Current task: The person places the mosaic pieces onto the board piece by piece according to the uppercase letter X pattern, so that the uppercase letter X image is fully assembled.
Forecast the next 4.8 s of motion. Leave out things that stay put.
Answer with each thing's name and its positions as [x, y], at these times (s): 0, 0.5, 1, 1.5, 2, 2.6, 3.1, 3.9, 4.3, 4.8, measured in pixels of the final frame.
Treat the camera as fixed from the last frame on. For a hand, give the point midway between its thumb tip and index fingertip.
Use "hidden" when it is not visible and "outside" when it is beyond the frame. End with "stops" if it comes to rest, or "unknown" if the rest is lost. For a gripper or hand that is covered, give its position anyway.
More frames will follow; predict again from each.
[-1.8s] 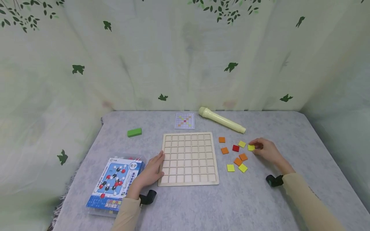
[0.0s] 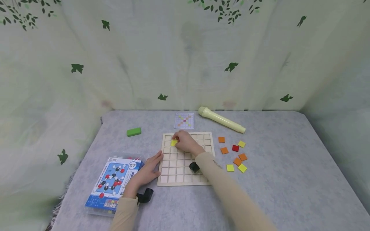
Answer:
orange square mosaic tile: [221, 139] [219, 139] [218, 139] [201, 142] stops
yellow square mosaic tile: [242, 144] [242, 144] [242, 144] [242, 144] [242, 144] [242, 145] [221, 143] [181, 149] stops
right hand: [170, 141] [208, 136] [211, 139] [195, 142] [215, 137] [236, 145] [215, 143] [176, 149] [177, 148] [214, 142]

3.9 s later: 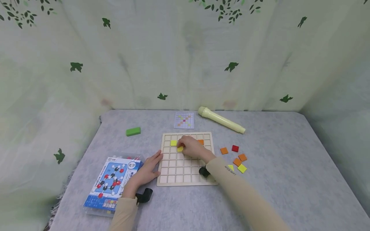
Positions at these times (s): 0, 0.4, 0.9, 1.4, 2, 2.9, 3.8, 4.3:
orange square mosaic tile: [224, 151] [224, 151] [224, 151] [224, 151] [198, 149] [194, 148] stops
red square mosaic tile: [235, 148] [235, 148] [235, 148] [235, 148] [235, 148] [235, 148] [187, 155] [187, 155]
right hand: [175, 148] [177, 148] [214, 142] [219, 151] [194, 148] [227, 148] [181, 156] [210, 152]

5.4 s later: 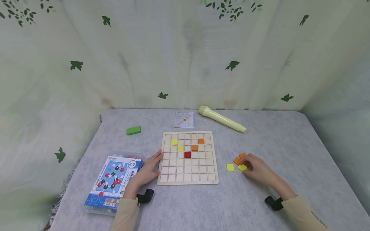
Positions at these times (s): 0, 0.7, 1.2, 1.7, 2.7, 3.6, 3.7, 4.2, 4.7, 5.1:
orange square mosaic tile: [238, 161] [236, 162] [219, 158] [183, 162] stops
yellow square mosaic tile: [230, 167] [230, 167] [230, 167] [230, 167] [230, 167] [195, 162] stops
orange square mosaic tile: [242, 156] [242, 156] [242, 156] [242, 156] [242, 156] [242, 156] [242, 156] [242, 153] [218, 157] [176, 172]
right hand: [236, 168] [229, 163] [212, 160] [177, 162] [222, 166] [190, 161] [189, 161] [229, 154] [212, 158] [172, 171]

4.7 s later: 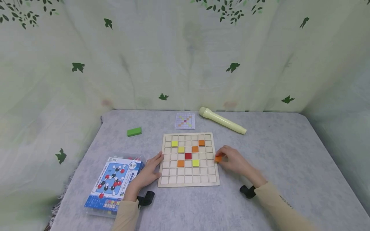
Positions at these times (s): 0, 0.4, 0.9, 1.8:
orange square mosaic tile: [219, 158] [176, 173] [173, 171] [173, 172]
right hand: [212, 160] [173, 172] [168, 171] [230, 170]

